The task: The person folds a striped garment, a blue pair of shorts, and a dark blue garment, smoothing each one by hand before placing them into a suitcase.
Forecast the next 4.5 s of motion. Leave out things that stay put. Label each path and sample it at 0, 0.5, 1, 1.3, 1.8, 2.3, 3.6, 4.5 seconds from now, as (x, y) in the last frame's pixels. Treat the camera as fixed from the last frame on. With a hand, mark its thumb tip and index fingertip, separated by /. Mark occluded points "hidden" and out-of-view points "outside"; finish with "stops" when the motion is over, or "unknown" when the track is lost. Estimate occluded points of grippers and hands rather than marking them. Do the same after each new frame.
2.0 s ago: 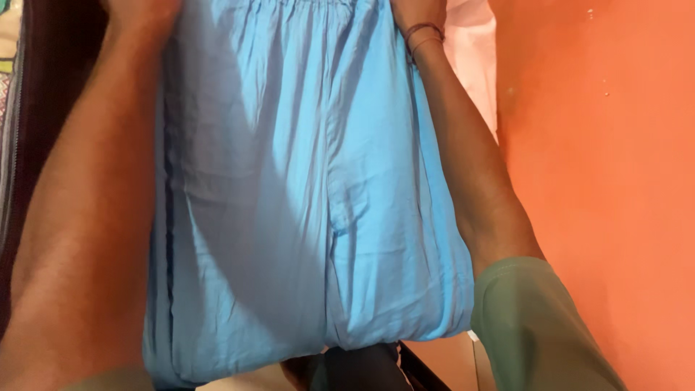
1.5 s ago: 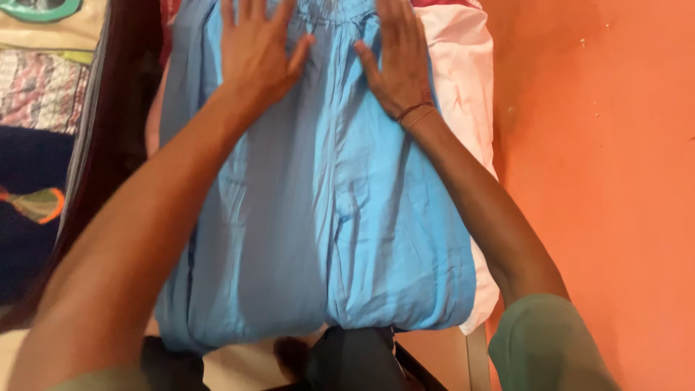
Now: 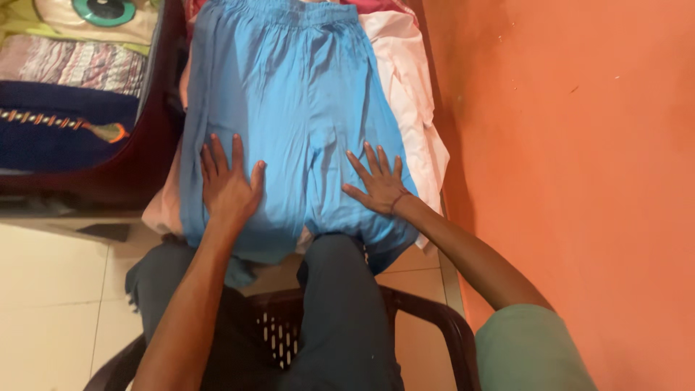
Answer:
left hand: (261, 164)/(235, 136) (256, 189)/(234, 163) (306, 218)/(298, 180) (317, 240)/(337, 225) (325, 237)/(336, 230) (323, 242)/(321, 236) (121, 107)/(89, 95) (121, 147)/(130, 110)
right hand: (346, 189)/(351, 152) (349, 211)/(352, 171) (347, 206)/(351, 166) (346, 207)/(350, 167) (347, 206)/(350, 167) (349, 208)/(353, 171) (332, 197)/(335, 166) (331, 200)/(334, 168)

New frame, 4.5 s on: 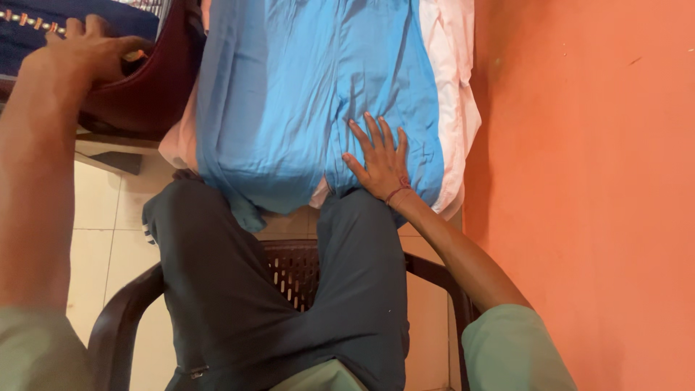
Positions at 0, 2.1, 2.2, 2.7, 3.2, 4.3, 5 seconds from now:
navy embroidered garment: (54, 27) (281, 79) (300, 90) (320, 90) (314, 93) (305, 73) (322, 119)
left hand: (126, 73)/(137, 32) outside outside outside outside (279, 111)/(259, 91) (295, 167)/(284, 158)
right hand: (346, 155)/(353, 122) (346, 156)/(353, 124) (345, 154)/(352, 123) (345, 158)/(354, 127) (346, 161)/(358, 130) (335, 116)/(348, 109) (361, 169)/(380, 158)

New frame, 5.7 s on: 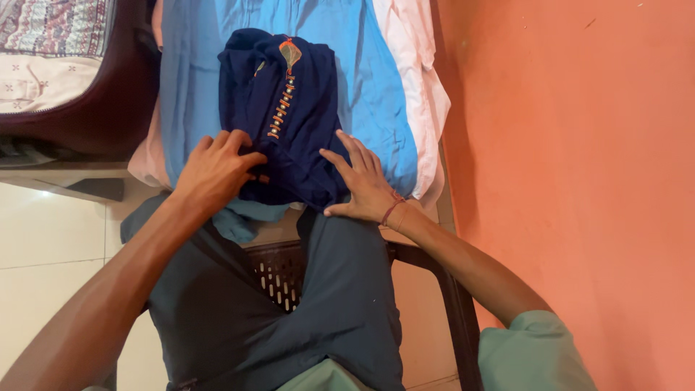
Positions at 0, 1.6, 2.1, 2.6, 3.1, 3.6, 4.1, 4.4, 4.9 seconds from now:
navy embroidered garment: (282, 117) hidden hidden (279, 74) (283, 91) (280, 98) (274, 101) (283, 151) (291, 182)

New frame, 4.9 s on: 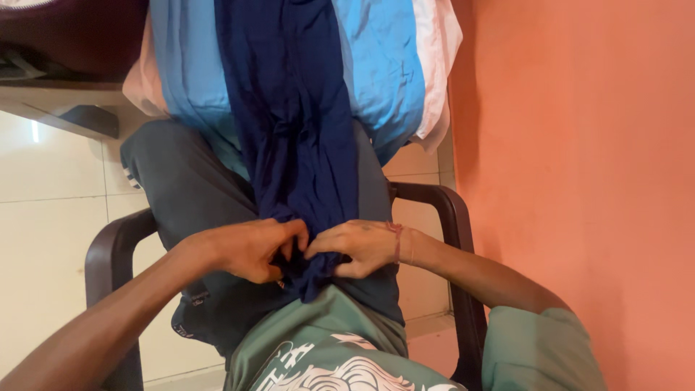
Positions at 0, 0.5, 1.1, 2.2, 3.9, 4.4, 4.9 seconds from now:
navy embroidered garment: (295, 119) (295, 131) (290, 128) (281, 33) (294, 27) (297, 18) (302, 27)
left hand: (280, 274)/(302, 246) (293, 285)/(301, 256) (281, 185)/(279, 171) (326, 48)/(311, 48) (380, 125)/(387, 121) (370, 123)/(381, 120) (373, 129)/(385, 116)
right hand: (336, 271)/(309, 257) (334, 280)/(311, 264) (324, 202)/(320, 193) outside unknown

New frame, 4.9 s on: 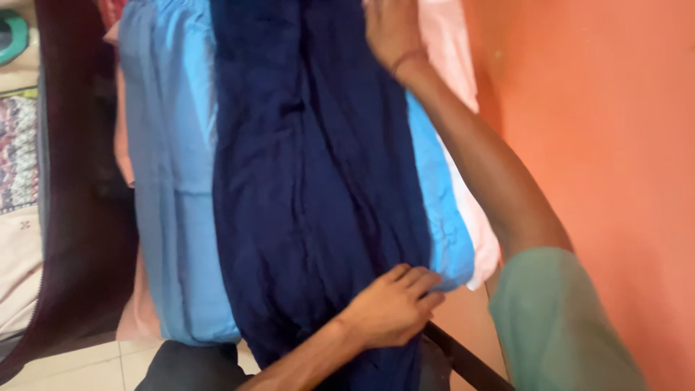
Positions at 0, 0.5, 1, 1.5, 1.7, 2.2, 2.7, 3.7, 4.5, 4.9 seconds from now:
navy embroidered garment: (320, 206) (326, 244) (341, 299) (337, 295) (325, 281) (311, 250) (316, 250) (315, 256) (309, 235) (309, 223)
left hand: (426, 317)/(436, 296) (427, 303)/(434, 284) (397, 384)/(369, 341) (356, 350)/(341, 332) (351, 324)/(345, 311) (344, 307)/(339, 279) (328, 312)/(319, 298) (350, 313)/(347, 290) (338, 295)/(341, 288) (341, 300)/(348, 283)
right hand: (367, 20)/outside (454, 270)/(453, 254) (399, 361)/(411, 339) (366, 318)/(366, 309) (368, 316)/(364, 306) (361, 320)/(356, 297) (359, 320)/(353, 299) (385, 290)/(387, 276) (398, 289)/(402, 282) (406, 283)/(420, 272)

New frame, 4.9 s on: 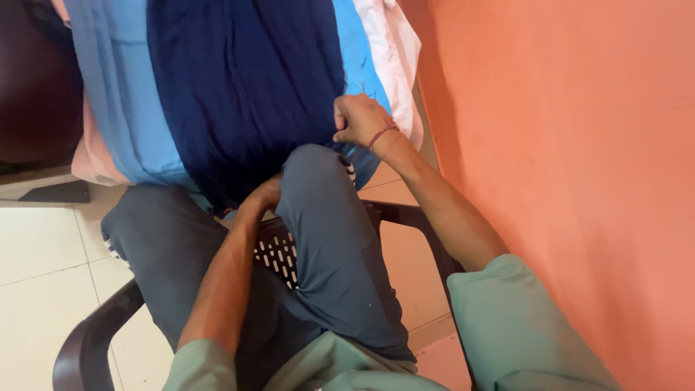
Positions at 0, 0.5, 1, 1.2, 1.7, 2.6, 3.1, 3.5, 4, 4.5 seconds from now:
navy embroidered garment: (248, 92) (247, 87) (250, 65) (252, 58) (259, 58) (233, 21) (236, 21) (217, 27) (212, 31) (207, 25)
left hand: (292, 193)/(299, 179) (270, 192)/(275, 187) (261, 127)/(243, 112) (262, 123)/(233, 105) (242, 118)/(234, 120) (234, 115)/(234, 118) (222, 115)/(225, 119) (138, 128)/(140, 132) (74, 116)/(80, 120) (78, 128)/(83, 133)
right hand: (335, 140)/(345, 127) (336, 140)/(350, 129) (326, 31)/(341, 28) (324, 21)/(344, 20) (353, 8)/(368, 7) outside outside outside outside outside

